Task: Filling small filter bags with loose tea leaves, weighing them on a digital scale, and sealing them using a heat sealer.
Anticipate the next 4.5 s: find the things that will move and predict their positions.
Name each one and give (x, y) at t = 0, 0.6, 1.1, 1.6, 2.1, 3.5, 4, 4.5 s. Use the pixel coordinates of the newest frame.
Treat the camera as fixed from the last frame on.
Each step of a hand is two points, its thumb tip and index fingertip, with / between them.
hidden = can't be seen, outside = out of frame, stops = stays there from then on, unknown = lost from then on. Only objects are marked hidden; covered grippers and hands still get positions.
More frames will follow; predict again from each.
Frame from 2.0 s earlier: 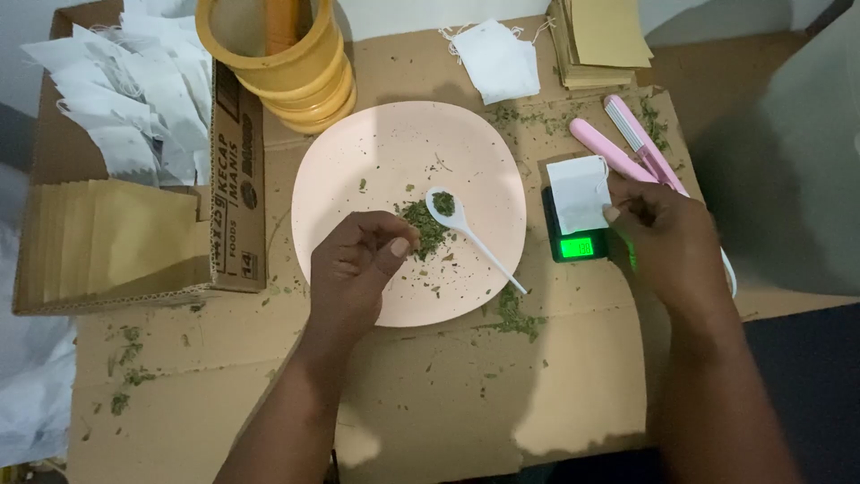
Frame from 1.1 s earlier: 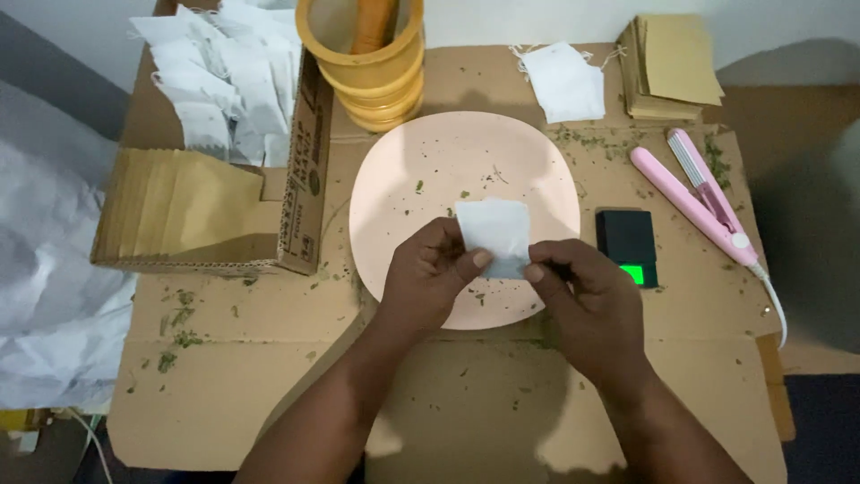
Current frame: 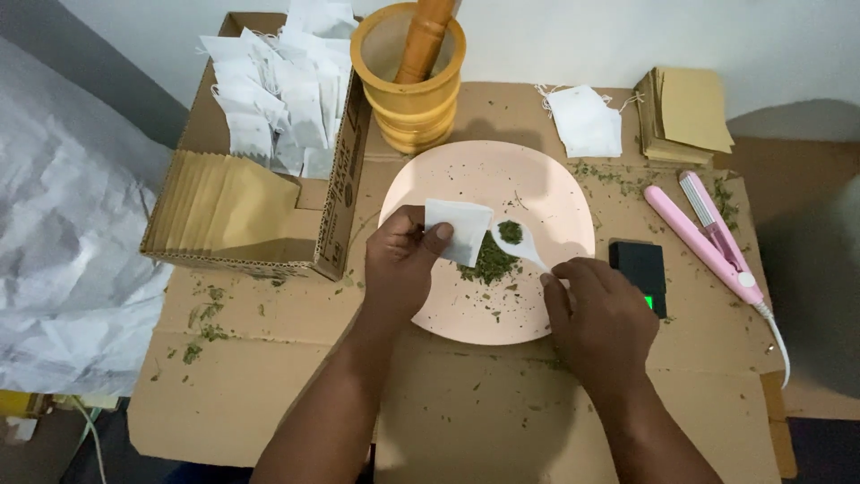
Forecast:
white filter tea bag: (458, 230) (487, 245) (499, 254) (504, 253) (516, 262) (517, 260) (515, 257) (499, 248)
white plastic spoon: (532, 255) (571, 239) (565, 264) (566, 270) (564, 281) (562, 283) (563, 278) (566, 265)
left hand: (445, 223)/(445, 219) (463, 243)/(463, 251) (476, 252)/(480, 245) (484, 264)/(486, 218) (493, 275)/(494, 233) (492, 276)/(495, 238) (490, 274)/(493, 236) (479, 262)/(476, 230)
right hand: (550, 277)/(558, 275) (602, 269)/(603, 260) (591, 281)/(591, 271) (590, 282)/(590, 275) (577, 292)/(579, 284) (576, 292)/(574, 280) (580, 290)/(575, 277) (599, 285)/(597, 270)

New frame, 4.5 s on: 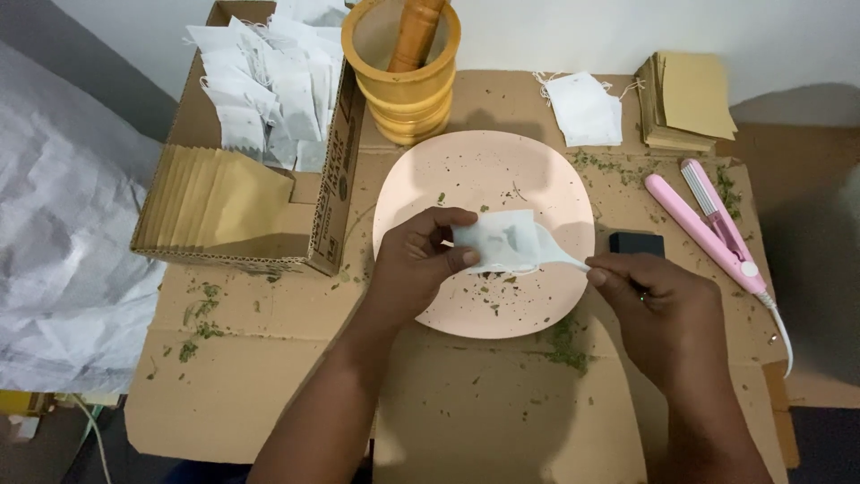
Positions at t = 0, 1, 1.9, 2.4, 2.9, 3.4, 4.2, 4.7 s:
white filter tea bag: (496, 241) (483, 246) (462, 214) (493, 230) (523, 269) (523, 275) (472, 239) (474, 241)
white plastic spoon: (564, 257) (559, 259) (559, 245) (544, 260) stops
left hand: (476, 255)/(472, 222) (479, 257)/(478, 222) (443, 221)/(445, 214) (462, 226)/(472, 235) (506, 268)/(513, 253) (504, 273)/(507, 264) (467, 235)/(463, 239) (468, 236)/(465, 240)
right hand: (598, 277)/(595, 261) (589, 276)/(584, 264) (589, 265)/(585, 258) (535, 276)/(546, 256) (536, 288)/(534, 278) (539, 289)/(537, 279) (679, 266)/(668, 241) (676, 279)/(644, 253)

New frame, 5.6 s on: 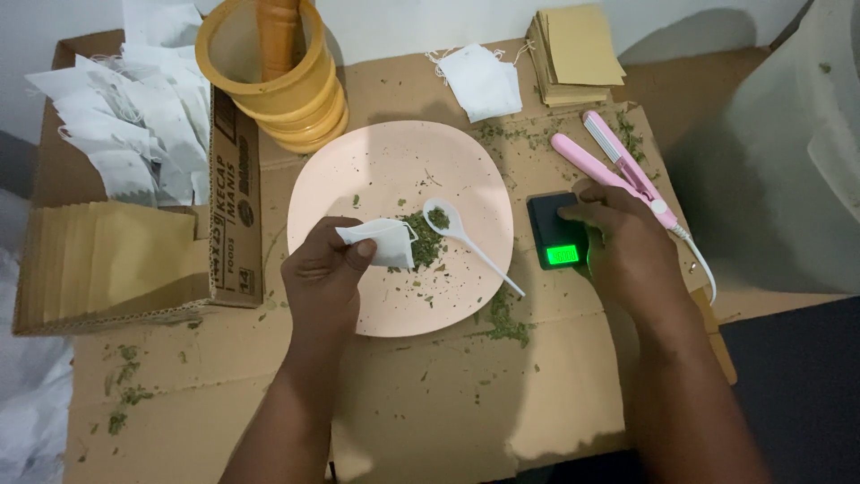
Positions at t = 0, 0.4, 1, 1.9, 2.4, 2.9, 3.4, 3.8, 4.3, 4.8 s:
white filter tea bag: (379, 242) (380, 243) (380, 243) (381, 243) (406, 256) (427, 260) (574, 189) (564, 200) (559, 208) (560, 209)
left hand: (370, 239)/(370, 244) (372, 239)/(371, 245) (370, 242)/(367, 244) (372, 240)/(370, 242) (396, 251)/(399, 247) (420, 264)/(418, 250) (378, 240)/(376, 226) (379, 239)/(380, 229) stops
right hand: (590, 233)/(558, 219) (591, 232)/(557, 218) (612, 203)/(593, 179) (579, 216)/(582, 184) (445, 284)/(449, 251) (455, 277)/(461, 269) (597, 212)/(600, 213) (585, 219)/(586, 221) (584, 223)/(585, 216) (601, 206)/(602, 202)

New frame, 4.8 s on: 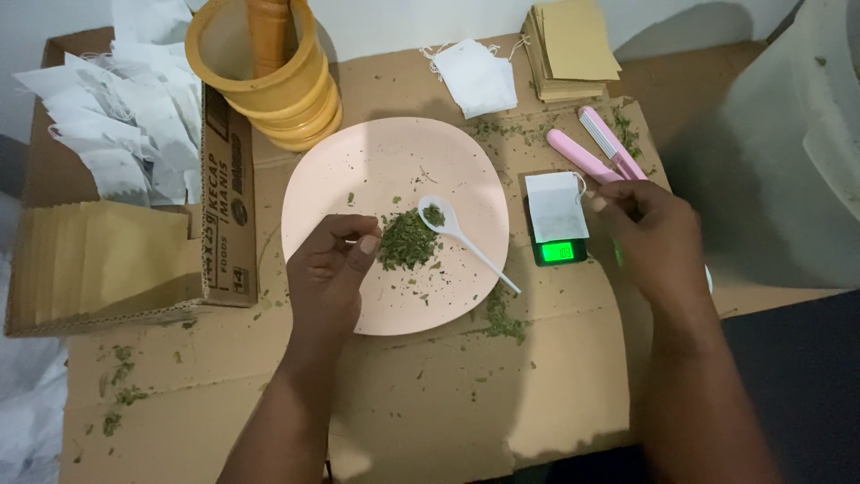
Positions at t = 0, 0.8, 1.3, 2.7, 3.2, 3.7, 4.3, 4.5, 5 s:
white filter tea bag: (556, 206) (556, 206) (556, 206) (556, 206) (556, 206) (554, 206) (492, 227) (439, 252) (395, 237)
left hand: (372, 238)/(376, 229) (371, 237)/(374, 230) (372, 237)/(375, 229) (373, 239)/(375, 229) (371, 240)/(373, 229) (370, 242)/(375, 230) (441, 275)/(424, 225) (451, 278)/(436, 235) (412, 256)/(388, 225)
right hand: (597, 202)/(597, 198) (610, 198)/(603, 195) (608, 196)/(603, 194) (596, 202)/(591, 197) (592, 197)/(591, 186) (576, 194)/(567, 183) (533, 241)/(533, 236) (486, 269)/(472, 240) (589, 210)/(569, 196)

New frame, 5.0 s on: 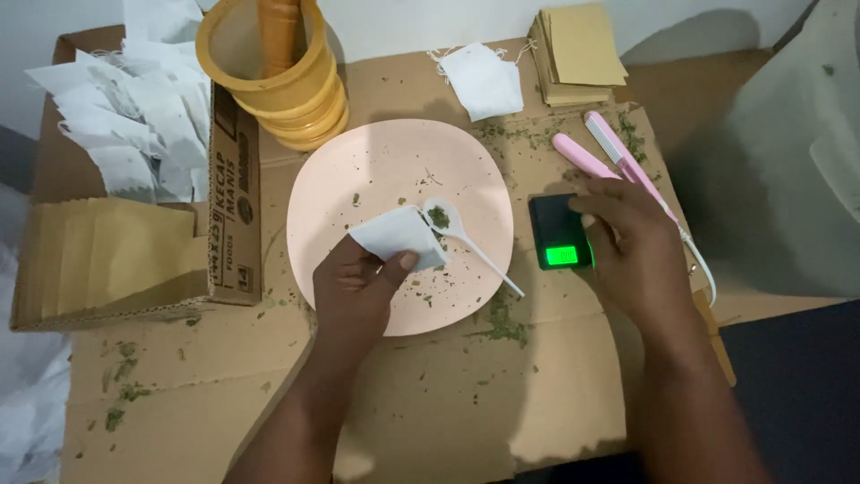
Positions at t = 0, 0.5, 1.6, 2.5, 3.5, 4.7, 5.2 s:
white filter tea bag: (399, 238) (398, 235) (409, 240) (410, 260) (418, 263) (566, 199) (560, 205)
left hand: (415, 257)/(392, 226) (406, 260)/(389, 230) (402, 261)/(390, 241) (396, 251)/(390, 242) (401, 252)/(398, 245) (376, 241)/(374, 222) (372, 244)/(372, 221)
right hand: (593, 215)/(573, 201) (591, 257)/(562, 223) (595, 226)/(568, 197) (588, 255)/(580, 205) (499, 276)/(495, 244) (594, 222)/(592, 230) (598, 233)/(590, 230)

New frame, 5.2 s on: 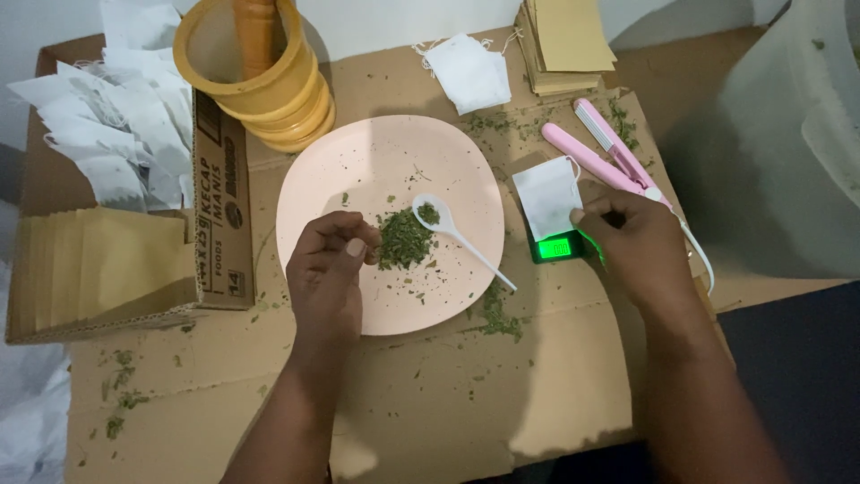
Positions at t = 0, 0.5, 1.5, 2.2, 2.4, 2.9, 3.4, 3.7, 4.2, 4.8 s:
white filter tea bag: (548, 196) (549, 201) (549, 201) (549, 201) (549, 201) (549, 201) (549, 201) (552, 204) (485, 225) (387, 243)
left hand: (357, 244)/(356, 220) (358, 240)/(356, 222) (357, 239)/(358, 220) (359, 241)/(360, 222) (358, 241)/(358, 221) (358, 242)/(359, 223) (359, 242)/(357, 223) (358, 241)/(360, 218) (408, 264)/(394, 227) (371, 239)/(368, 234)
right hand: (588, 222)/(580, 219) (618, 202)/(609, 207) (619, 191)/(612, 197) (618, 192)/(610, 202) (617, 192)/(610, 198) (604, 191)/(602, 180) (566, 166)/(549, 149) (568, 177)/(562, 173) (519, 219)/(515, 208) (447, 218)/(452, 204)

